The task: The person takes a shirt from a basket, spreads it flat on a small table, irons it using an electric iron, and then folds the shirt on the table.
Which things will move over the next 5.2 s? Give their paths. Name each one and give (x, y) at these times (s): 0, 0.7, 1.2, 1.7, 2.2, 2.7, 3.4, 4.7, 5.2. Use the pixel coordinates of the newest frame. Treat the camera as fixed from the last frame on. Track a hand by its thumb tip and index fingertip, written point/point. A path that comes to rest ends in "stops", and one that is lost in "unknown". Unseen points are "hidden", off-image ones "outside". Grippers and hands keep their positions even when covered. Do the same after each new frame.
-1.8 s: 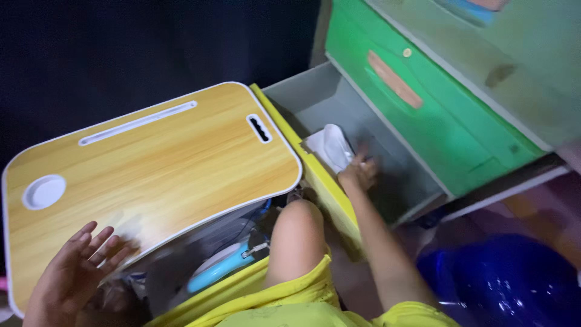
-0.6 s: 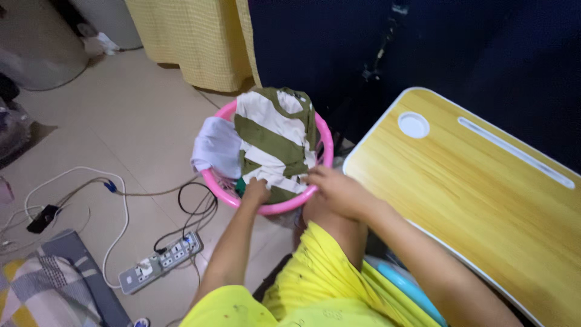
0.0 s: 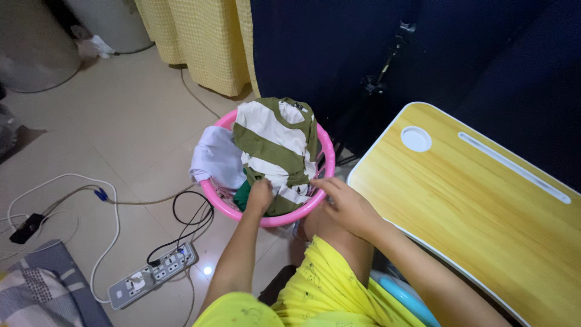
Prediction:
green and white striped shirt: (276, 153) (440, 162) (534, 240) (509, 241) (533, 194) (531, 161) (441, 241) (432, 258) (495, 260)
left hand: (269, 185)/(270, 185) (421, 176)/(429, 145) (435, 230)/(455, 199) (480, 147)/(482, 135) (487, 79)/(478, 72) (478, 92)/(510, 76) (367, 170)/(360, 146) (388, 200)/(380, 184) (443, 153)/(445, 143)
right hand: (327, 206)/(313, 182) (492, 151)/(467, 137) outside outside outside outside outside outside outside

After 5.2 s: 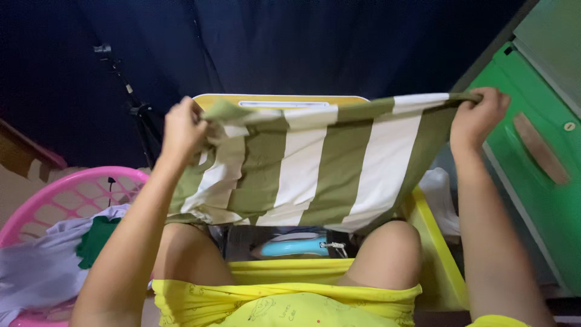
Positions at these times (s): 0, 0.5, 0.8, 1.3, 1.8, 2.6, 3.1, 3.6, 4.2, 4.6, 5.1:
green and white striped shirt: (313, 163) (281, 192) (279, 191) (280, 202) (284, 172) (280, 158) (278, 176) (278, 172) (280, 167) (284, 153) (290, 149)
left hand: (205, 122)/(201, 113) (192, 191)/(191, 175) (196, 191)/(195, 173) (198, 216)/(199, 193) (139, 117)/(135, 109) (84, 67)/(85, 52) (162, 110)/(162, 106) (203, 134)/(187, 111) (161, 118)/(156, 101) (127, 92)/(122, 82) (151, 80)/(158, 74)
right hand: (474, 104)/(471, 97) (388, 150)/(385, 142) (378, 170)/(375, 158) (418, 171)/(409, 169) (439, 139)/(433, 130) (472, 90)/(469, 84) (395, 122)/(397, 124) (373, 136)/(376, 125) (394, 116)/(398, 111) (442, 97)/(442, 92) (435, 85)/(421, 84)

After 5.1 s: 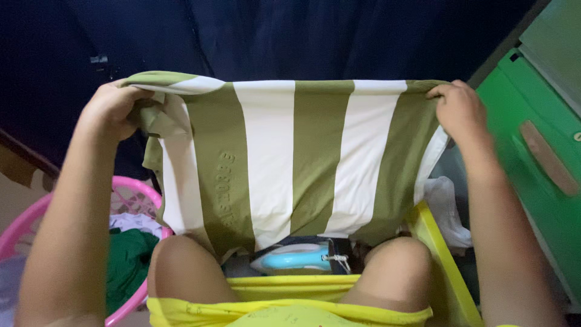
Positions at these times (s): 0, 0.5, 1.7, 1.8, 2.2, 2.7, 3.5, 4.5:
green and white striped shirt: (292, 162) (283, 181) (286, 176) (287, 175) (284, 168) (281, 174) stops
left hand: (150, 91)/(157, 85) (183, 107)/(184, 108) (231, 119)/(224, 107) (233, 119)/(225, 108) (271, 150)/(262, 132) (199, 162)/(192, 146) (189, 172)/(174, 157) (211, 203)/(199, 183)
right hand: (443, 97)/(428, 95) (385, 122)/(378, 118) (352, 125)/(354, 115) (352, 124)/(354, 114) (295, 164)/(299, 144) (368, 165)/(373, 149) (389, 177)/(396, 163) (304, 267)/(295, 250)

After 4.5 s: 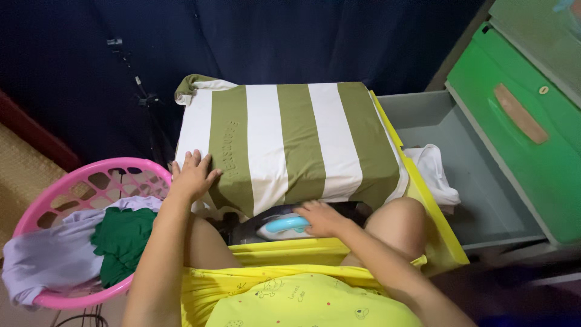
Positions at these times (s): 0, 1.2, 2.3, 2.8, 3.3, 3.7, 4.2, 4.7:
blue and white electric iron: (287, 226) (334, 127) (348, 118) (313, 137) (365, 131) (361, 131) (325, 114) (354, 112)
left hand: (219, 172)/(208, 155) (220, 154)/(207, 140) (229, 145)/(215, 131) stops
right hand: (305, 227)/(296, 213) (338, 121)/(349, 104) (351, 118)/(358, 96) (319, 139)/(323, 117) (369, 132)/(378, 110) (359, 135)/(376, 112) (329, 118)/(336, 95) (356, 114)/(367, 92)

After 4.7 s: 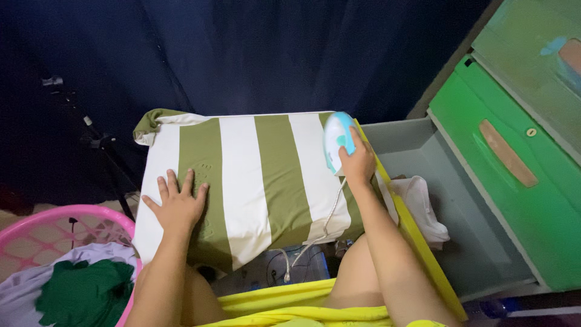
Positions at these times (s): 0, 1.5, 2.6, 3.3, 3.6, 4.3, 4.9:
blue and white electric iron: (340, 143) (233, 185) (219, 173) (322, 153) (247, 184) (341, 164) (321, 170)
left hand: (205, 187)/(189, 170) (190, 191)/(177, 175) (185, 192)/(171, 176) (187, 191)/(172, 176) (184, 191)/(170, 176) stops
right hand: (343, 148)/(353, 125) (241, 198)/(242, 173) (224, 181)/(223, 157) (320, 159)/(331, 139) (255, 194)/(256, 169) (341, 172)/(351, 150) (328, 178)/(333, 155)

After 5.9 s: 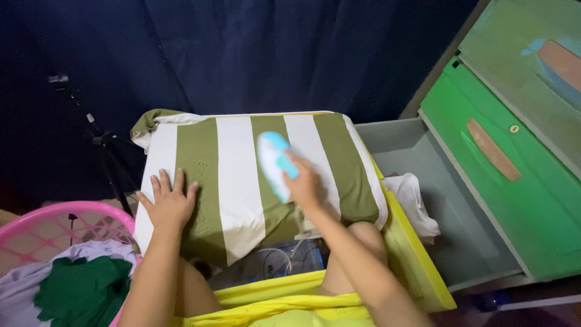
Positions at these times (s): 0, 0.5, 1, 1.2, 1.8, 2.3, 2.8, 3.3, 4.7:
blue and white electric iron: (276, 165) (329, 146) (281, 175) (295, 175) (343, 161) (286, 166) (189, 176) (209, 151) (327, 166)
right hand: (284, 173)/(286, 151) (331, 152)/(337, 131) (290, 184)/(292, 163) (305, 184)/(306, 161) (354, 168)/(357, 147) (296, 175)/(300, 150) (199, 182)/(188, 159) (215, 159)/(210, 137) (327, 173)/(338, 152)

